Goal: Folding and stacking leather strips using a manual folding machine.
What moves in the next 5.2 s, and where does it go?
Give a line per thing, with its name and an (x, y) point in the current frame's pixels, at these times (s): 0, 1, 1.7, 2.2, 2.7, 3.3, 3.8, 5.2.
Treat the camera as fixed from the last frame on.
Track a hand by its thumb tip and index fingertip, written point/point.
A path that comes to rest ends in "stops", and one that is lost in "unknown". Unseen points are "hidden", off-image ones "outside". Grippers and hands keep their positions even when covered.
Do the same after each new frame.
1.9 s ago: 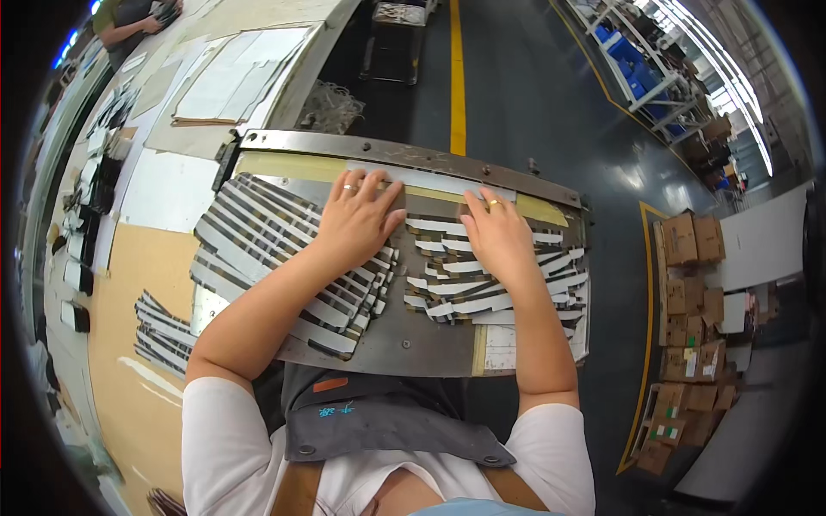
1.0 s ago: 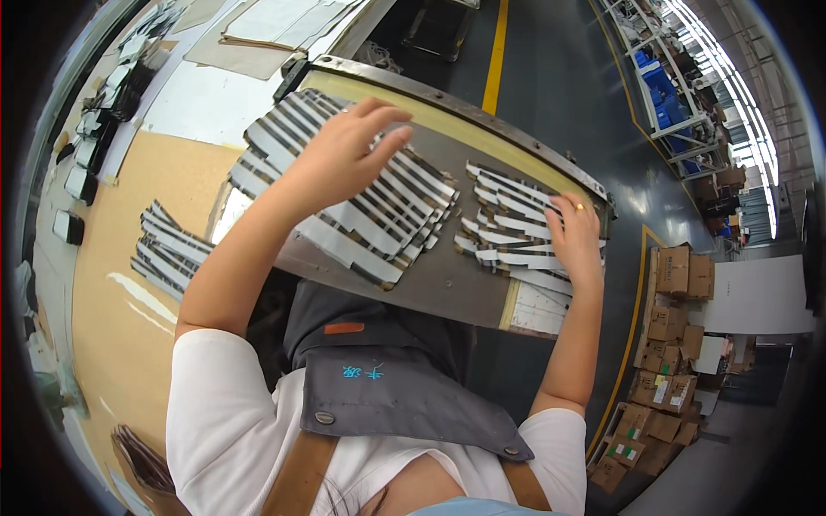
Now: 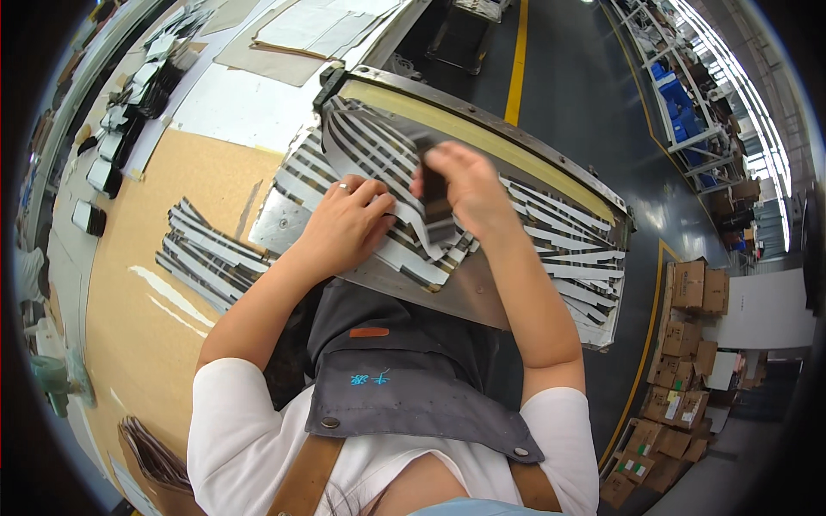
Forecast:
stack of unfolded plaid leather strips: (368, 181) (393, 187) (393, 187) (393, 187) (382, 174) (386, 197) (389, 219) (389, 219)
white-backed leather strip 2: (429, 193) (508, 155) (509, 158) (546, 199) (555, 203) (555, 203) (555, 203) hidden
white-backed leather strip 3: hidden hidden hidden hidden (373, 190) (598, 143) (512, 157) (535, 188)
left hand: (385, 223)/(393, 206) (468, 173)/(469, 149) (477, 175)/(478, 149) (429, 141)/(429, 130) (368, 223)/(366, 225) (385, 215)/(387, 208) (473, 172)/(482, 148) (466, 160)/(465, 143)
right hand: (430, 155)/(422, 162) (523, 197)/(531, 177) (529, 197)/(536, 177) (577, 218)/(578, 202) (390, 217)/(388, 195) (603, 136)/(600, 128) (520, 189)/(522, 168) (555, 208)/(555, 197)

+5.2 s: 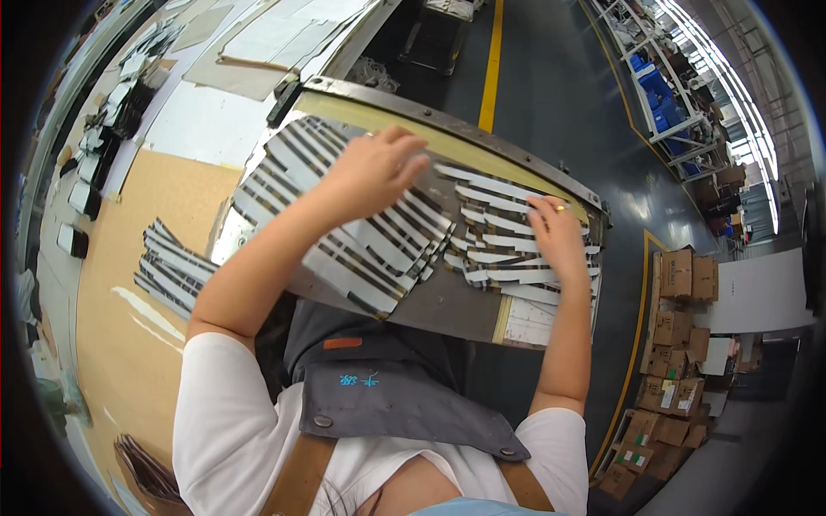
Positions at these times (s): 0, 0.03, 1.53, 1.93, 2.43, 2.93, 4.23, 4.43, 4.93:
stack of unfolded plaid leather strips: (346, 232) (346, 232) (341, 223) (328, 207) stops
white-backed leather strip 3: (503, 188) (509, 191) (528, 192) (528, 192) (528, 192) (528, 192) hidden hidden hidden
white-backed leather strip 4: hidden hidden (578, 105) (482, 160) (480, 162) (476, 156) (510, 188) (521, 191) hidden
left hand: (423, 166)/(424, 148) (409, 160)/(410, 143) (340, 220)/(337, 211) (441, 181)/(448, 160) (435, 179)/(440, 153) (430, 172)/(435, 148) (476, 198)/(484, 178) (495, 205)/(503, 185) (462, 179)/(459, 159)
right hand: (526, 209)/(527, 197) (532, 214)/(532, 202) (562, 130)/(560, 122) (494, 183)/(493, 164) (493, 194)/(499, 171) (500, 199)/(506, 177) (513, 301)/(530, 240) (501, 286)/(526, 218) (546, 249)/(576, 218)

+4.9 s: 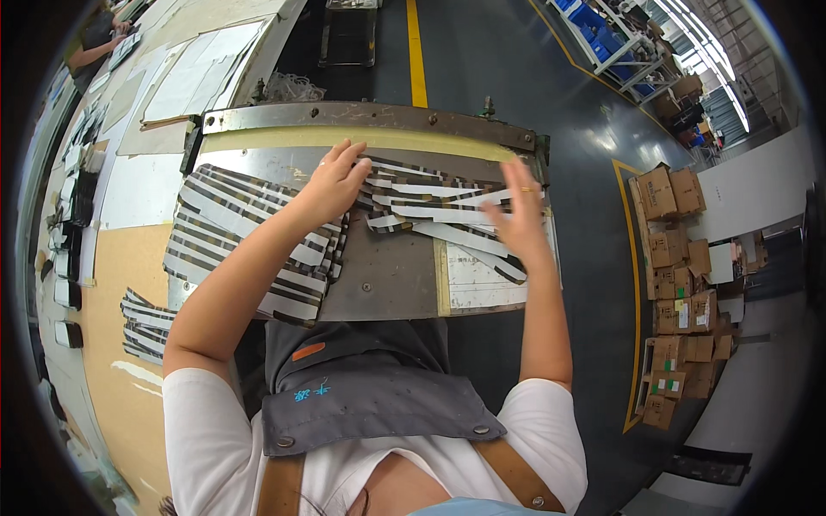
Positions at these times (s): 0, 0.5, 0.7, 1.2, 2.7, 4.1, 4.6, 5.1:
pile of folded leather strips: (445, 209) (458, 226) (448, 224) (445, 244) stops
white-backed leather strip 5: hidden hidden hidden hidden (273, 182) (444, 100) (377, 144) (380, 141)
left hand: (369, 163)/(366, 145) (399, 211)/(400, 180) (404, 268)/(417, 242) (291, 212)/(293, 183) (273, 226)/(271, 205) (365, 201)/(360, 179) (372, 182)/(365, 166) (343, 171)/(345, 146)
right hand: (480, 206)/(505, 165) (506, 193)/(521, 174) (437, 210)/(443, 179) (440, 246)/(439, 211) (282, 199)/(277, 180) (472, 105)/(461, 106) (395, 160)/(392, 137) (409, 175)/(407, 148)

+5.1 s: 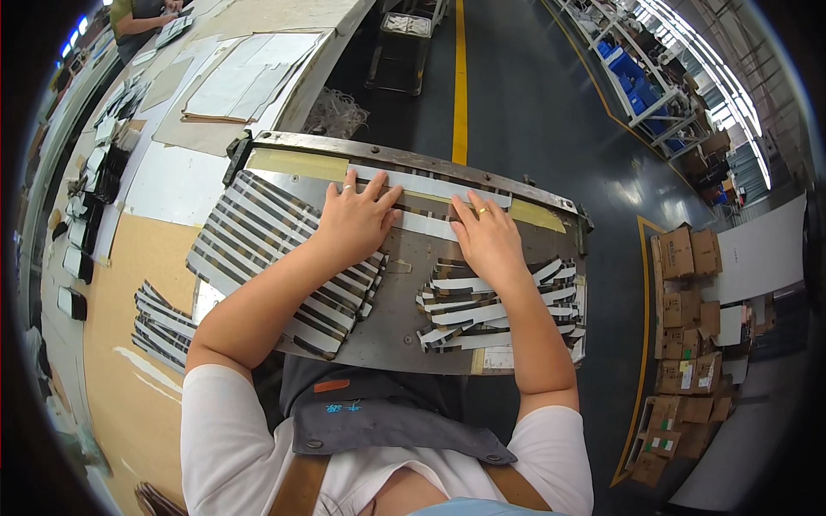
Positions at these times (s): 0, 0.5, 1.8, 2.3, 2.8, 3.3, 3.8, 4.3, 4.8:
stack of unfolded plaid leather strips: (277, 252) (277, 252) (277, 252) (277, 252) (277, 252) (277, 252) (277, 252) (298, 249) (305, 237)
white-backed leather strip 5: (431, 187) (431, 185) (512, 230) (498, 257) (492, 259) (492, 259) (492, 259) hidden hidden
white-backed leather strip 6: (423, 224) (423, 224) (375, 173) (395, 175) (430, 186) (433, 185) (437, 190) (485, 239) (489, 242)
left hand: (392, 214)/(396, 187) (398, 212)/(396, 183) (371, 187)/(352, 187) (389, 195)/(374, 186) (397, 213)/(395, 184) (401, 213)/(399, 184) (404, 216)/(397, 194) (328, 235)/(332, 203) (263, 261)/(276, 250)
right hand: (455, 226)/(457, 199) (457, 221)/(459, 195) (544, 252)/(537, 246) (522, 249)/(514, 249) (454, 225)/(465, 201) (457, 226)/(467, 203) (470, 224)/(475, 205) (462, 226)/(464, 212) (320, 297)/(310, 280)

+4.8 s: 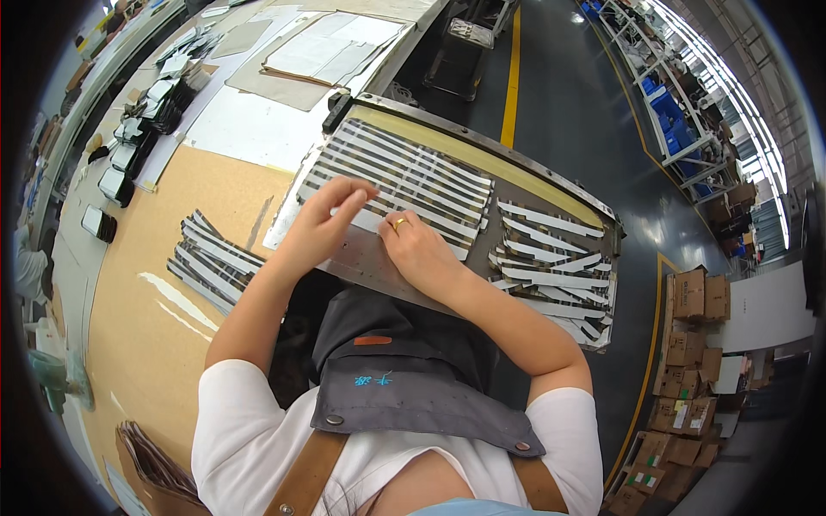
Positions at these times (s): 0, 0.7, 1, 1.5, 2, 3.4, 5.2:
stack of unfolded plaid leather strips: (398, 187) (395, 188) (395, 189) (394, 193) (383, 198) (371, 205) (360, 208)
white-backed leather strip 7: (374, 222) (367, 221) (367, 224) (365, 231) (371, 243) (557, 171) (498, 171)
left hand: (362, 196)/(371, 192) (394, 287)/(389, 283) (391, 294)/(389, 291) (398, 309)/(397, 302) (404, 319)/(403, 310) (367, 249)/(369, 242) (471, 193)/(464, 164)
right hand: (393, 247)/(387, 229) (384, 239)/(382, 227) (382, 239)/(380, 224) (380, 250)/(377, 233) (383, 253)/(378, 237) (583, 151)/(576, 148) (518, 211)/(525, 189)

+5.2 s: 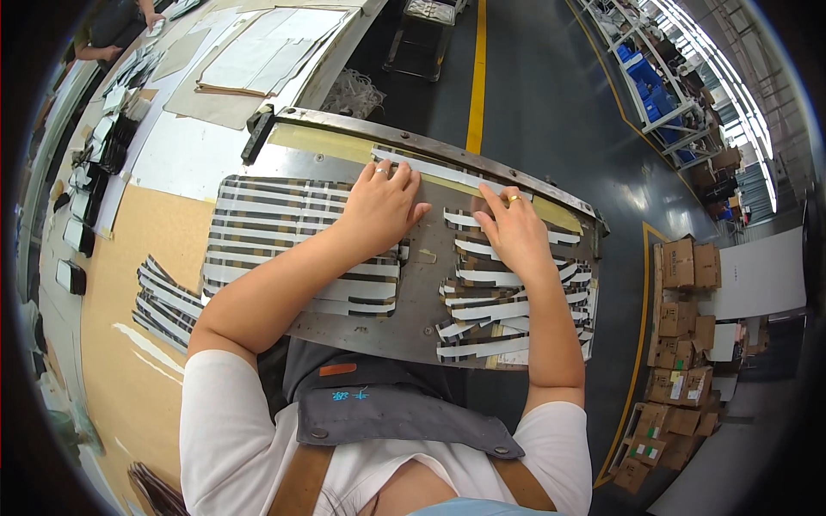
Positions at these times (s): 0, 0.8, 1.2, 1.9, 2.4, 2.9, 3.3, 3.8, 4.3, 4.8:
white-backed leather strip 7: (452, 174) (517, 229) (517, 229) (517, 229) (517, 229) (517, 229) (517, 229) (517, 229) hidden hidden
white-backed leather strip 8: hidden (291, 303) (277, 272) (441, 173) (452, 174) (452, 169) (451, 169) (446, 172) (502, 228) (493, 243)
left hand: (421, 204)/(411, 171) (295, 273)/(298, 256) (328, 321)/(325, 298) (388, 256)/(393, 232) (410, 197)/(410, 170) (410, 193)/(410, 164) (420, 200)/(413, 167) (424, 207)/(412, 171) (343, 185)/(347, 165) (293, 297)/(298, 289)
right hand: (479, 217)/(486, 190) (331, 295)/(318, 271) (322, 263)/(320, 247) (477, 190)/(469, 176) (467, 214)/(471, 187) (467, 212)/(472, 185) (470, 212)/(476, 186) (474, 211)/(478, 187) (516, 241)/(516, 224) (319, 277)/(317, 265)

